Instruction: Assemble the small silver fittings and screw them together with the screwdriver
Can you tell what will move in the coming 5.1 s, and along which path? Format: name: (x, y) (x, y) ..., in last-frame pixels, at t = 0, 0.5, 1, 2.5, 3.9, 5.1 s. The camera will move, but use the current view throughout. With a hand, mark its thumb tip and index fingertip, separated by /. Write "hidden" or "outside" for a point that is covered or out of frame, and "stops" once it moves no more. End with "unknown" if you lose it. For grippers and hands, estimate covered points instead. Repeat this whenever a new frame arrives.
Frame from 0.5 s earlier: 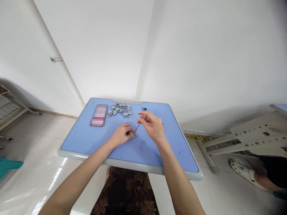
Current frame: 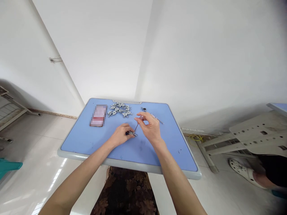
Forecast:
red-handled screwdriver: (138, 124) (139, 123) (139, 124) (145, 123) (142, 123) (140, 123)
right hand: (137, 117)/(136, 116) (143, 116)/(141, 113) (142, 116)/(141, 113) (148, 116)/(146, 113) (147, 115)/(145, 113) (142, 118)/(140, 113)

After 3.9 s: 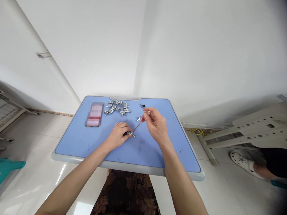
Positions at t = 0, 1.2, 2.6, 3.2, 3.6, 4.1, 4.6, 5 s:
red-handled screwdriver: (140, 122) (138, 123) (135, 122) stops
right hand: (145, 114)/(143, 111) (140, 116)/(138, 111) (138, 116)/(131, 108) (134, 117)/(132, 112) (140, 119)/(133, 110) (139, 116)/(132, 111) stops

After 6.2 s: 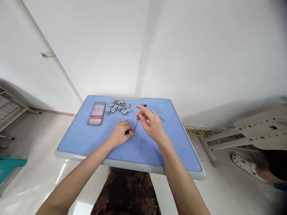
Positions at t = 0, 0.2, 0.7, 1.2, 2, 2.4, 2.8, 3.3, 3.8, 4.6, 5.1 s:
right hand: (141, 115)/(135, 107) (140, 115)/(135, 107) (138, 115)/(136, 111) (135, 117)/(132, 110) (138, 114)/(136, 108) (138, 115)/(136, 108) (138, 116)/(136, 109) stops

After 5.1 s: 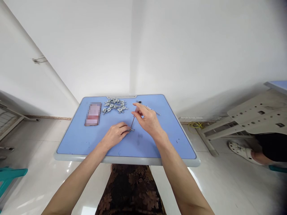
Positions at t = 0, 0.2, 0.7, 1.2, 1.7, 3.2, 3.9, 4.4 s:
red-handled screwdriver: (134, 117) (134, 117) (135, 116) (137, 123) (133, 124) stops
left hand: (129, 131)/(131, 130) (129, 130)/(131, 129) (129, 130)/(130, 130) (129, 132)/(128, 130) (127, 130)/(126, 131) (127, 131)/(127, 127) (125, 131)/(127, 127) (123, 126)/(127, 127)
right hand: (134, 111)/(132, 105) (134, 111)/(132, 105) (135, 111)/(133, 104) (136, 125)/(133, 123) (133, 124)/(130, 126) stops

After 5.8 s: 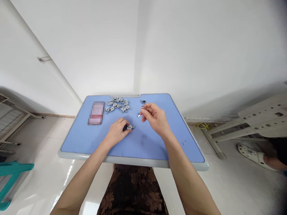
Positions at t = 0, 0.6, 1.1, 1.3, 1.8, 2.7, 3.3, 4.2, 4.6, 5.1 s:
red-handled screwdriver: (142, 113) (139, 117) (137, 119) (136, 119) (136, 119) (137, 117) stops
right hand: (142, 110)/(143, 110) (142, 110)/(142, 110) (139, 113)/(138, 114) (138, 113)/(137, 114) (138, 113)/(137, 114) (139, 110)/(139, 111) stops

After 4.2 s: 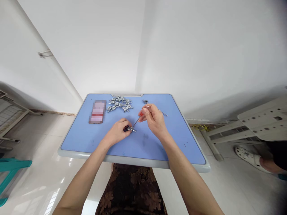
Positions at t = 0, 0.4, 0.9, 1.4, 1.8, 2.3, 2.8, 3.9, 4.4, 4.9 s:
right hand: (143, 108)/(143, 110) (143, 108)/(143, 110) (143, 107)/(143, 110) (143, 107)/(143, 110) (140, 111)/(139, 110) (136, 115)/(132, 108) (137, 113)/(134, 106) (137, 115)/(130, 105) (138, 113)/(131, 107) (137, 112)/(133, 109)

